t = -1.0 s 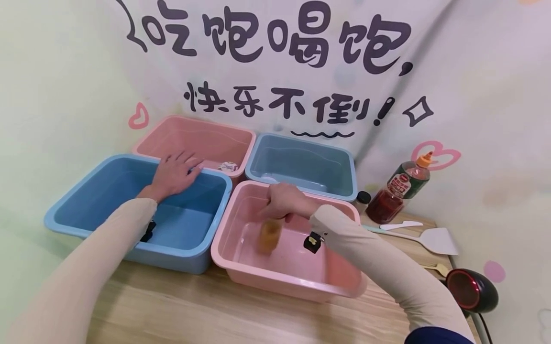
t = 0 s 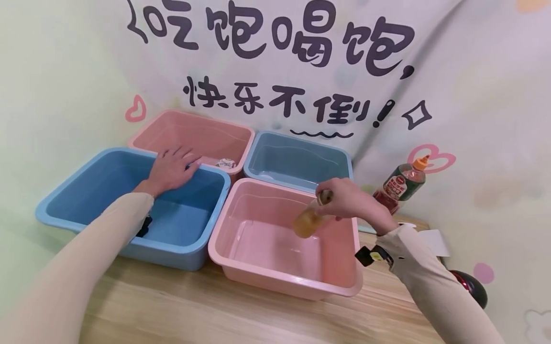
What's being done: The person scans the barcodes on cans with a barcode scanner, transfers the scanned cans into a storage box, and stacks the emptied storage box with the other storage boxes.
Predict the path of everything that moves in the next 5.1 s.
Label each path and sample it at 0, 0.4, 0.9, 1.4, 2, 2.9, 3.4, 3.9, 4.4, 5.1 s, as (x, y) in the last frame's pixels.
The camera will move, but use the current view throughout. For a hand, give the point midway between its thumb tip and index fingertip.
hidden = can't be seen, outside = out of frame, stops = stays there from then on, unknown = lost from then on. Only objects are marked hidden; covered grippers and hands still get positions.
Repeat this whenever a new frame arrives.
clear can of amber drink with gold lid: (313, 217) (329, 213) (361, 209) (406, 221) (421, 257) (430, 282) (430, 263) (413, 226) (375, 194) (318, 168)
right hand: (314, 207) (335, 205) (372, 200) (418, 208) (442, 242) (451, 266) (450, 246) (422, 209) (376, 175) (317, 151)

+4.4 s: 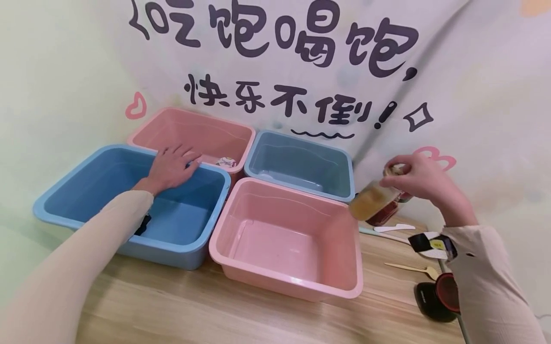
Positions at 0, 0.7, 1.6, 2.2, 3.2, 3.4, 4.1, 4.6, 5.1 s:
clear can of amber drink with gold lid: (376, 196) (320, 169) (259, 134) (235, 136) (232, 150) stops
right hand: (378, 177) (319, 151) (257, 114) (231, 119) (226, 145) (226, 149) stops

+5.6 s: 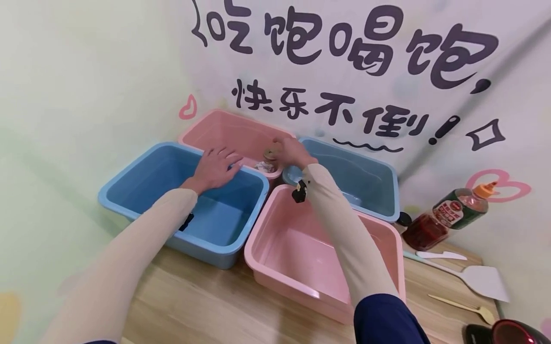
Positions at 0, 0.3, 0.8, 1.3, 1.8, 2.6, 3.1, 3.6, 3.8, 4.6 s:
pink plastic storage box: (322, 255) (322, 255) (322, 255) (322, 255) (322, 255) (321, 253) (325, 255) (332, 257) stops
left hand: (241, 160) (242, 161) (242, 160) (242, 161) (243, 161) (243, 161) (243, 160) (243, 157) (247, 150) (280, 175)
right hand: (269, 149) (278, 147) (310, 162) (360, 190) (394, 232) (396, 256) (400, 259) (407, 261) (408, 261) (411, 263)

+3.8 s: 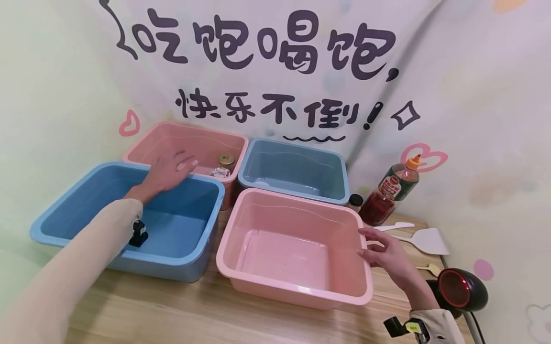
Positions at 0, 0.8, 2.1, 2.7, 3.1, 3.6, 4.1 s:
pink plastic storage box: (295, 249) (298, 250) (301, 251) (302, 251) (304, 250) (312, 241) hidden
left hand: (195, 158) (229, 178) (247, 227) (246, 224) (247, 219) (246, 202) unknown
right hand: (356, 239) (359, 240) (362, 241) (364, 241) (372, 240) (391, 232) unknown

